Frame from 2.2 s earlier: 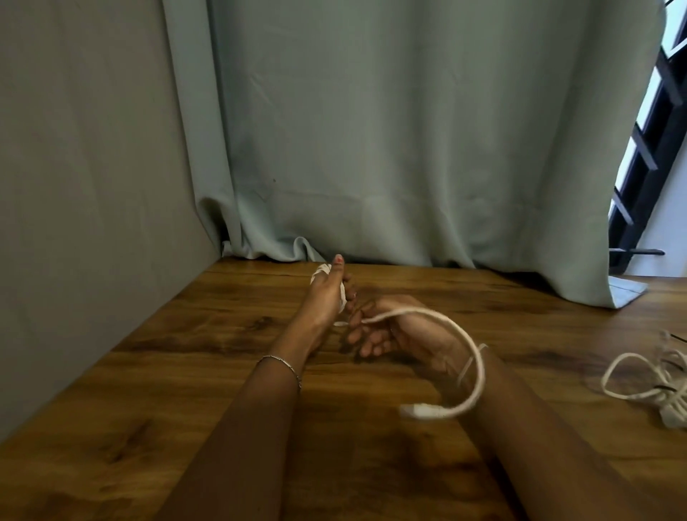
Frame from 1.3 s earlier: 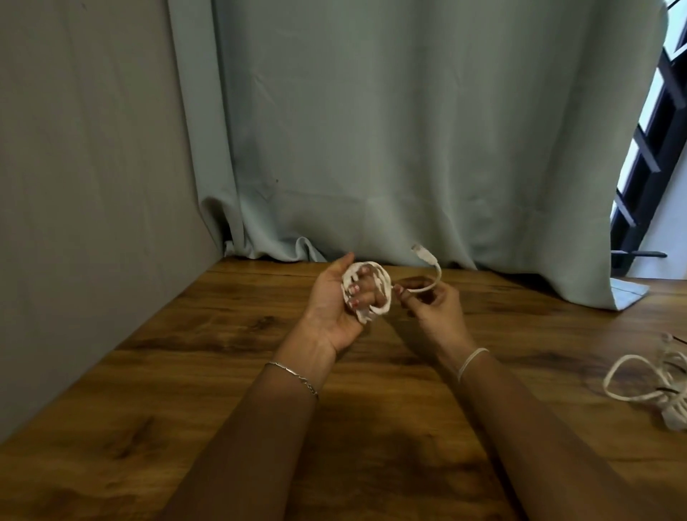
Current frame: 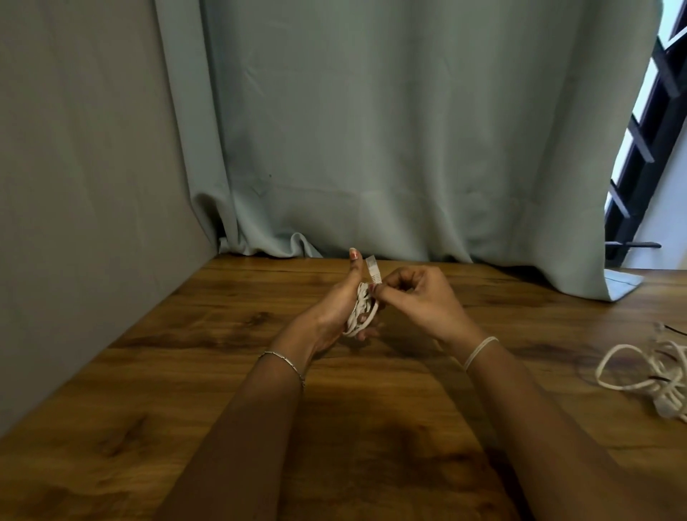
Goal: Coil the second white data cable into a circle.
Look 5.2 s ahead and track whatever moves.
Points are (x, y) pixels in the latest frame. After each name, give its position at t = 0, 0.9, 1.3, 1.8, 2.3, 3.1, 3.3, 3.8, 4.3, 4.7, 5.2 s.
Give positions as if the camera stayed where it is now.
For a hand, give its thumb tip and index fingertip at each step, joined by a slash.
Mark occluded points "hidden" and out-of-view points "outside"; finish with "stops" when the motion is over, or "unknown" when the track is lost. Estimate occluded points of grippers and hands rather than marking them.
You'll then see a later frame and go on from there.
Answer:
white data cable: (363, 307) (367, 326) (360, 314) (363, 312) (359, 308) (368, 306) (373, 307) (388, 298) (398, 298) (403, 303) (385, 299)
left hand: (360, 249)/(388, 311) (352, 249)/(370, 320) (355, 258)/(371, 299) (359, 252)/(378, 303) (368, 265)/(378, 303) (375, 276)/(397, 300) (378, 273)/(398, 302) (396, 281)/(387, 277) (401, 282)/(395, 267) (392, 283)/(403, 264) (377, 279)/(374, 269)
right hand: (371, 289)/(373, 295) (364, 278)/(347, 295) (365, 272)/(349, 284) (371, 267)/(353, 280) (371, 264)/(360, 280) (388, 257)/(364, 277) (392, 258)/(370, 276) (404, 252)/(397, 269) (420, 253)/(405, 269) (398, 282)/(390, 285) (384, 310)/(376, 296)

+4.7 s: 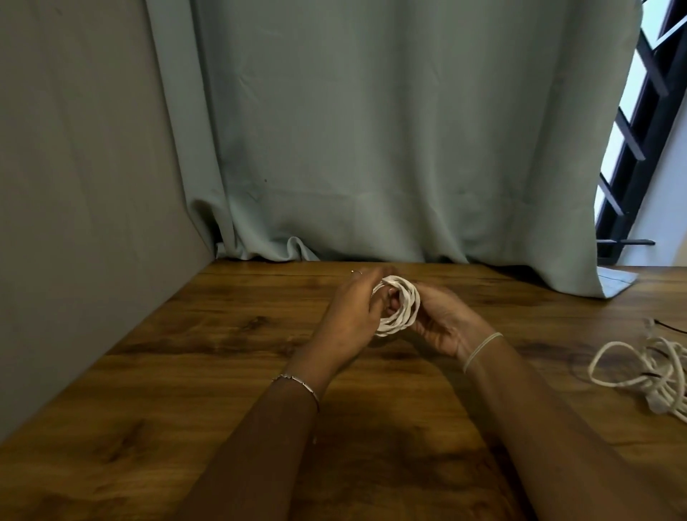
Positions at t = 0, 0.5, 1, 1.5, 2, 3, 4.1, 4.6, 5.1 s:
white data cable: (397, 305) (380, 301) (376, 304) (360, 309) (372, 302) (392, 308) (376, 310) (372, 312) (378, 319)
left hand: (386, 285)/(397, 267) (371, 281)/(369, 271) (369, 281)/(365, 274) (358, 283)/(359, 288) (372, 278)/(375, 279) (390, 285)/(391, 282) (378, 289)/(375, 286) (373, 287)/(362, 274) (386, 301)/(390, 282)
right hand: (392, 284)/(385, 287) (379, 311)/(371, 298) (379, 319)/(367, 300) (363, 310)/(355, 270) (387, 275)/(382, 276) (413, 258)/(405, 274) (380, 275)/(375, 278) (376, 314)/(367, 293) (379, 314)/(389, 285)

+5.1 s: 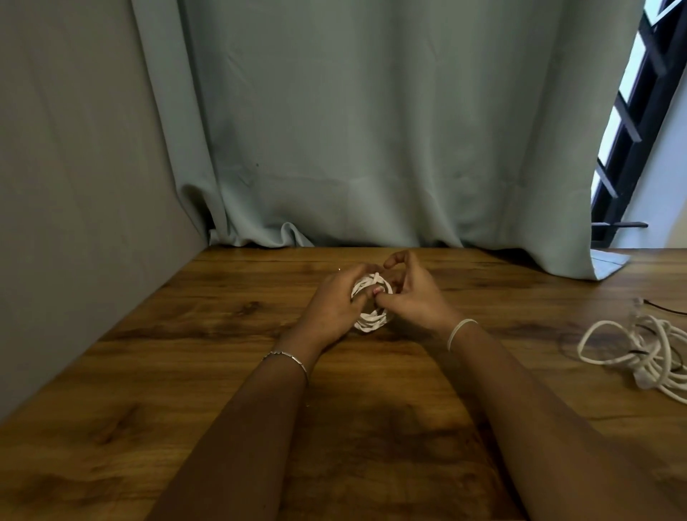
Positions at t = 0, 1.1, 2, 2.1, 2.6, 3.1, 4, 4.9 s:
white data cable: (371, 302) (366, 298) (441, 325) (440, 326) (427, 337) (420, 344) (438, 332) (441, 325)
left hand: (379, 284)/(383, 265) (376, 272)/(357, 262) (459, 296)/(446, 297) (456, 297)/(445, 300) (442, 304)/(436, 315) (439, 306)/(430, 320) (450, 331)/(457, 313) (441, 312)/(455, 286)
right hand: (372, 298)/(382, 268) (366, 288)/(363, 269) (439, 328)/(447, 293) (438, 329)/(448, 298) (431, 348)/(433, 303) (425, 353)/(428, 310) (470, 312)/(461, 298) (475, 301)/(471, 316)

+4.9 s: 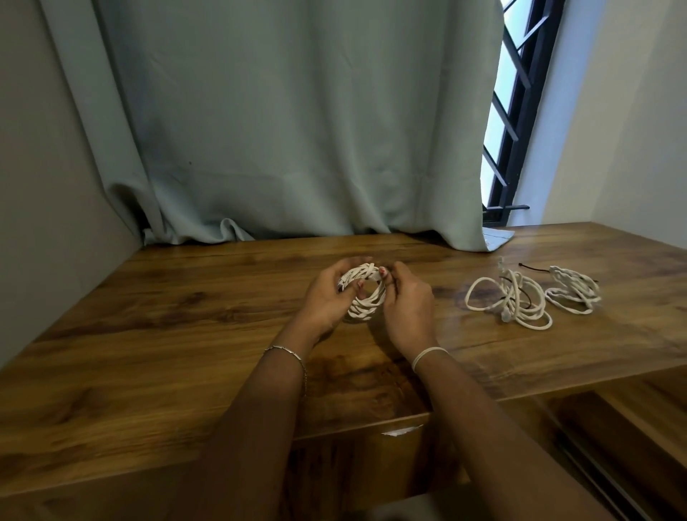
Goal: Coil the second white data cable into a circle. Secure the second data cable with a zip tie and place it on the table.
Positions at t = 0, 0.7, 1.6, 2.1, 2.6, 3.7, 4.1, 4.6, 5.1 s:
white data cable: (363, 291) (364, 297) (397, 272) (429, 262) (441, 264) (421, 249) (353, 258) (300, 264) (306, 262)
black zip tie: (542, 270) (542, 270) (542, 270) (542, 270) (550, 271) (471, 187) (371, 207) (312, 247) (320, 261)
left hand: (362, 281)/(372, 259) (365, 288)/(367, 267) (401, 259)/(390, 249) (430, 250)/(423, 244) (443, 252)/(436, 248) (427, 235)/(413, 230) (360, 245)/(344, 236) (309, 254)/(296, 241) (312, 244)/(311, 236)
right hand: (386, 269)/(385, 282) (387, 268)/(382, 282) (452, 232)/(450, 240) (610, 238)/(596, 253) (565, 271)/(556, 272) (466, 202)/(469, 194) (368, 213)/(370, 205) (319, 253)/(306, 241) (319, 259)/(311, 241)

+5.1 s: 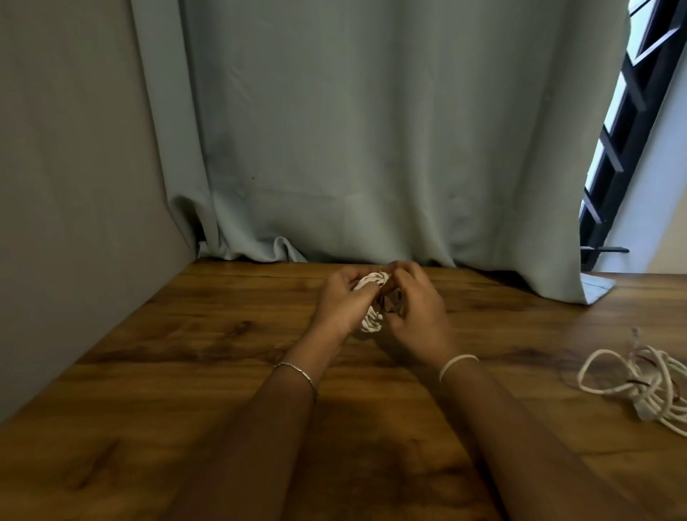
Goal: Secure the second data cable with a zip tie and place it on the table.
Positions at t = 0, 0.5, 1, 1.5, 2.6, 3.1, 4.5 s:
white data cable: (371, 302) (372, 299) (367, 303) (357, 316) (377, 322) stops
black zip tie: (388, 302) (379, 310) (370, 302) (363, 284) (386, 281) stops
left hand: (381, 282)/(379, 272) (377, 265)/(376, 265) (370, 269)/(379, 281) (359, 282)/(358, 279) (380, 288)/(381, 282) (386, 287)/(386, 285) (383, 289)/(384, 288)
right hand: (387, 301)/(380, 278) (380, 302)/(377, 281) (373, 301)/(365, 281) (364, 300)/(362, 292) (391, 280)/(394, 274) stops

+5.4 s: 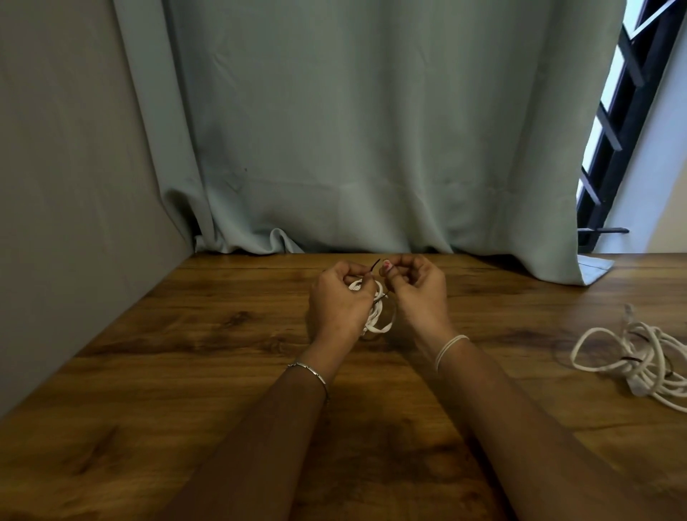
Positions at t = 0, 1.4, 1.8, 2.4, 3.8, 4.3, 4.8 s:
white data cable: (375, 307) (376, 308) (378, 308) (375, 315) (382, 323) stops
black zip tie: (376, 267) (379, 267) (383, 273) (383, 280) (396, 266) (382, 262) (393, 268)
left hand: (373, 274)/(372, 273) (377, 273)/(376, 271) (379, 276)/(381, 274) (379, 277)/(376, 276) (395, 285)/(394, 287) (380, 283)/(381, 285) (393, 281)/(391, 281)
right hand: (385, 267)/(387, 263) (388, 261)/(390, 257) (385, 261)/(386, 260) (381, 270)/(384, 268) (409, 246)/(409, 245) (376, 265)/(376, 261) (397, 253)/(397, 261)

